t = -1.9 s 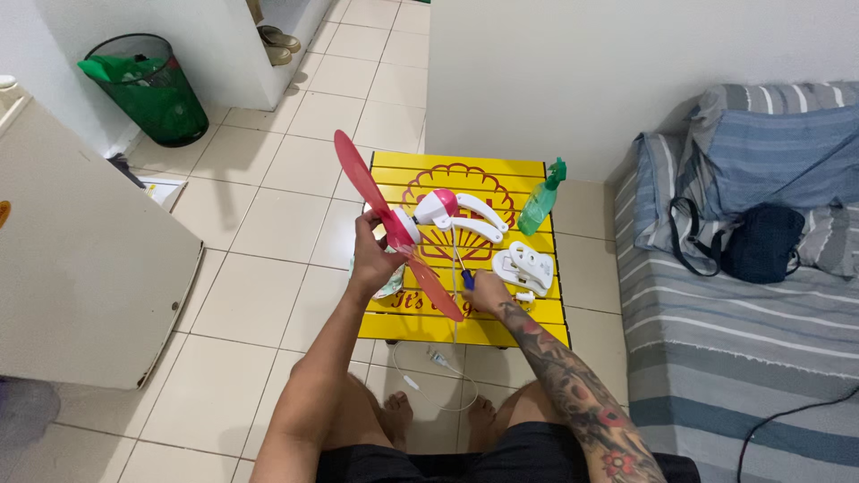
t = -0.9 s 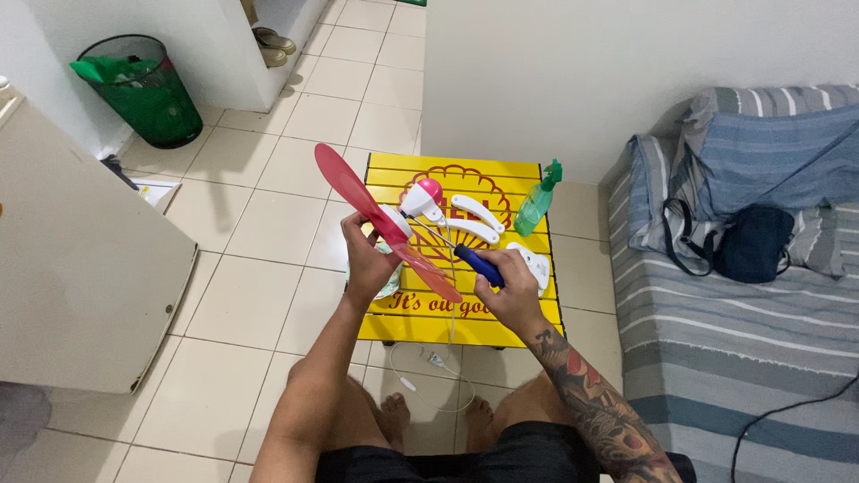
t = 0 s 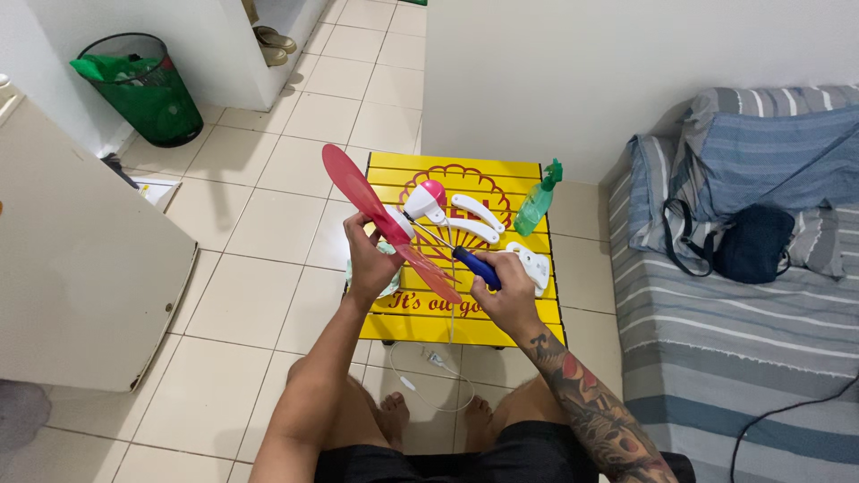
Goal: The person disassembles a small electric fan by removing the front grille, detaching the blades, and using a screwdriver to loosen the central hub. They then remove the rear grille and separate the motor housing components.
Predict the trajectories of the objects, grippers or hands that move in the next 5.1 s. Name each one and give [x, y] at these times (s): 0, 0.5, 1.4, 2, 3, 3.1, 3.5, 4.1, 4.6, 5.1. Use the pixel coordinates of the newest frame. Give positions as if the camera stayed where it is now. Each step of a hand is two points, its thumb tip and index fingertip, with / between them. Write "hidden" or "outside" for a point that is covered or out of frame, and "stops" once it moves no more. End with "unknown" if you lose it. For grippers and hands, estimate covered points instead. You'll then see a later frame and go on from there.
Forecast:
blue-handled screwdriver: [463, 255] [454, 261] [466, 262] [461, 264] [469, 257] [481, 256] [476, 268] [467, 267] stops
right hand: [478, 277]/[480, 255] [466, 291]/[469, 265] [479, 281]/[484, 266] [469, 287]/[477, 267] [485, 277]/[489, 257] [484, 275]/[493, 252] [490, 288]/[492, 265] [478, 291]/[482, 267] [473, 300]/[467, 270] [482, 277]/[477, 268]

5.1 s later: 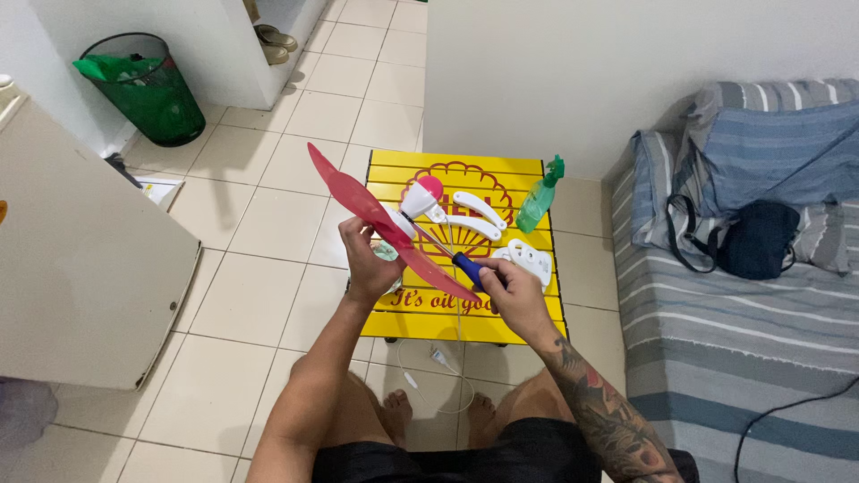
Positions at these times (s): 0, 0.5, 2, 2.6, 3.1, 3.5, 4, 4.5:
right hand: [482, 273]/[476, 265] [480, 274]/[473, 270] [465, 293]/[466, 277] stops

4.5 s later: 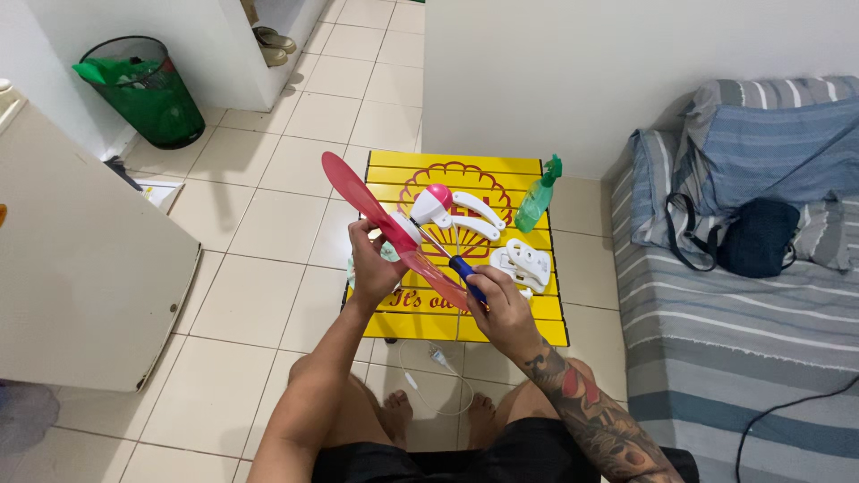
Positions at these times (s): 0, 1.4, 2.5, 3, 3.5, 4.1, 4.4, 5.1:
small pink and white electric fan: [404, 231] [409, 234] [419, 249] [414, 252] [417, 255] stops
blue-handled screwdriver: [458, 264] [479, 240] [467, 219] [455, 218] [459, 221] [526, 230] [492, 244] [482, 244]
left hand: [423, 251]/[383, 219] [411, 248]/[394, 225] [398, 254]/[412, 263] [419, 253]/[393, 236] [417, 240]/[411, 216] [395, 225]/[403, 216] [395, 221]/[407, 214] [398, 223]/[410, 215]
right hand: [468, 294]/[472, 277] [460, 242]/[470, 225] [438, 235]/[445, 214] [425, 239]/[443, 211] [446, 224]/[442, 208] [552, 234]/[566, 226] [514, 248]/[521, 227] [501, 250]/[508, 234]

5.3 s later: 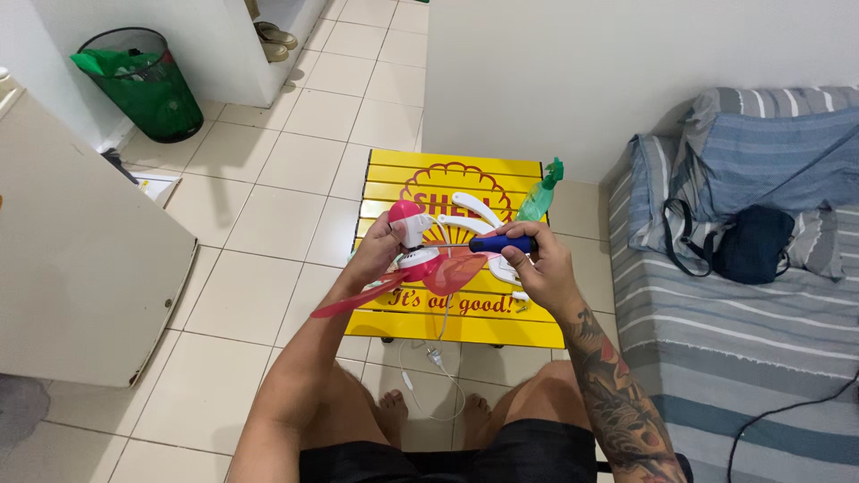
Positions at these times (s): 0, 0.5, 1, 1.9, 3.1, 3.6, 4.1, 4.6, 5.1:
blue-handled screwdriver: [486, 244] [485, 245] [486, 247] [481, 247] [487, 247] [487, 246] [489, 245] [489, 246] [517, 228]
right hand: [505, 250]/[512, 235] [508, 253]/[514, 236] [507, 252]/[513, 237] [496, 243]/[501, 232] [511, 266]/[507, 234] [503, 250]/[514, 233] [503, 248]/[515, 232] [503, 246]/[515, 232] [531, 240]/[539, 230]

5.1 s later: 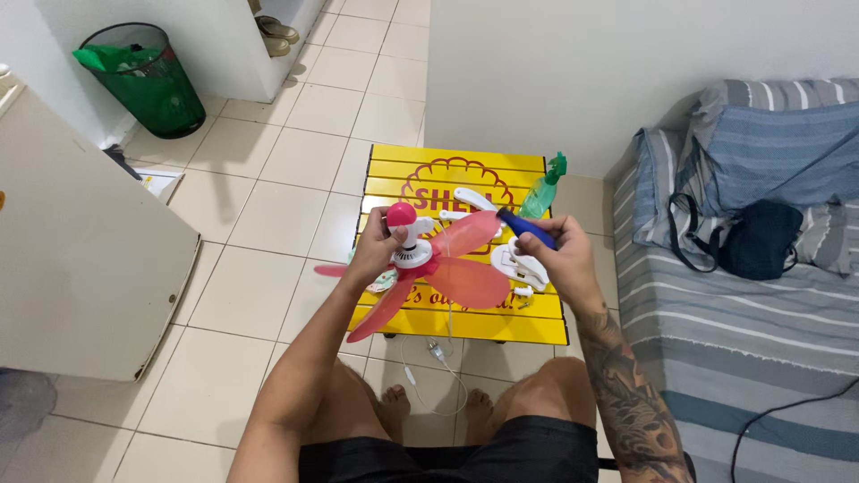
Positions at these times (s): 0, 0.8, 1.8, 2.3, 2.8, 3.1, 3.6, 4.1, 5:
small pink and white electric fan: [412, 255] [421, 259] [432, 216] [425, 227] [429, 229] [428, 229] [430, 229] [428, 228] [408, 225]
blue-handled screwdriver: [514, 223] [459, 228] [514, 220] [515, 216] [519, 214] [518, 214] [520, 214] [516, 218] [490, 213]
left hand: [405, 225]/[399, 214] [429, 264]/[447, 227] [404, 270]/[400, 260] [397, 227]/[403, 207] [410, 248]/[408, 209] [405, 226]/[406, 227] [411, 251]/[407, 204] [411, 237]/[407, 219] [395, 236]/[400, 220]
right hand: [528, 235]/[537, 225] [440, 260]/[454, 233] [476, 228]/[493, 225] [478, 229]/[493, 227] [484, 227]/[497, 224] [484, 228]/[496, 225] [486, 227]/[497, 224] [485, 228]/[495, 226] [484, 223]/[475, 220]

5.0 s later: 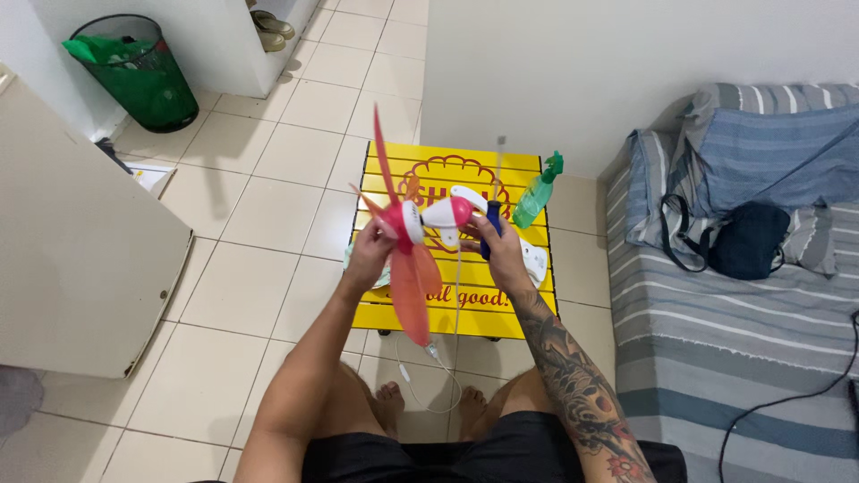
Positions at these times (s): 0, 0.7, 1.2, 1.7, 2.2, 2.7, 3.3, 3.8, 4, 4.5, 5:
small pink and white electric fan: [409, 221] [390, 212] [398, 186] [389, 178] [381, 179] [364, 186] [360, 190] [374, 198] [378, 201] [395, 219] [407, 244]
blue-handled screwdriver: [493, 212] [472, 217] [476, 178] [479, 185] [475, 191] [481, 187] stops
pair of curved white plastic fan arms: [472, 203] [472, 203] [472, 203] [472, 203] [472, 203] [472, 203] [452, 204] [448, 199] [455, 191] [452, 189] [444, 209]
left hand: [396, 233]/[401, 217] [367, 216]/[381, 207] [374, 182]/[394, 175] [365, 170]/[388, 168] [356, 172]/[380, 169] [337, 180]/[363, 174] [337, 188]/[360, 184] [354, 203]/[373, 204] [362, 211]/[377, 206] [384, 221]/[394, 216] [394, 249]/[402, 248]
right hand: [485, 221]/[476, 218] [469, 233]/[478, 230] [481, 190]/[484, 180] [490, 193]/[487, 185] [487, 197]/[485, 189] [430, 208]/[428, 196] [459, 230]/[473, 201] [446, 224]/[468, 206] [449, 210]/[468, 199] [452, 218]/[440, 190] [442, 235]/[424, 214]

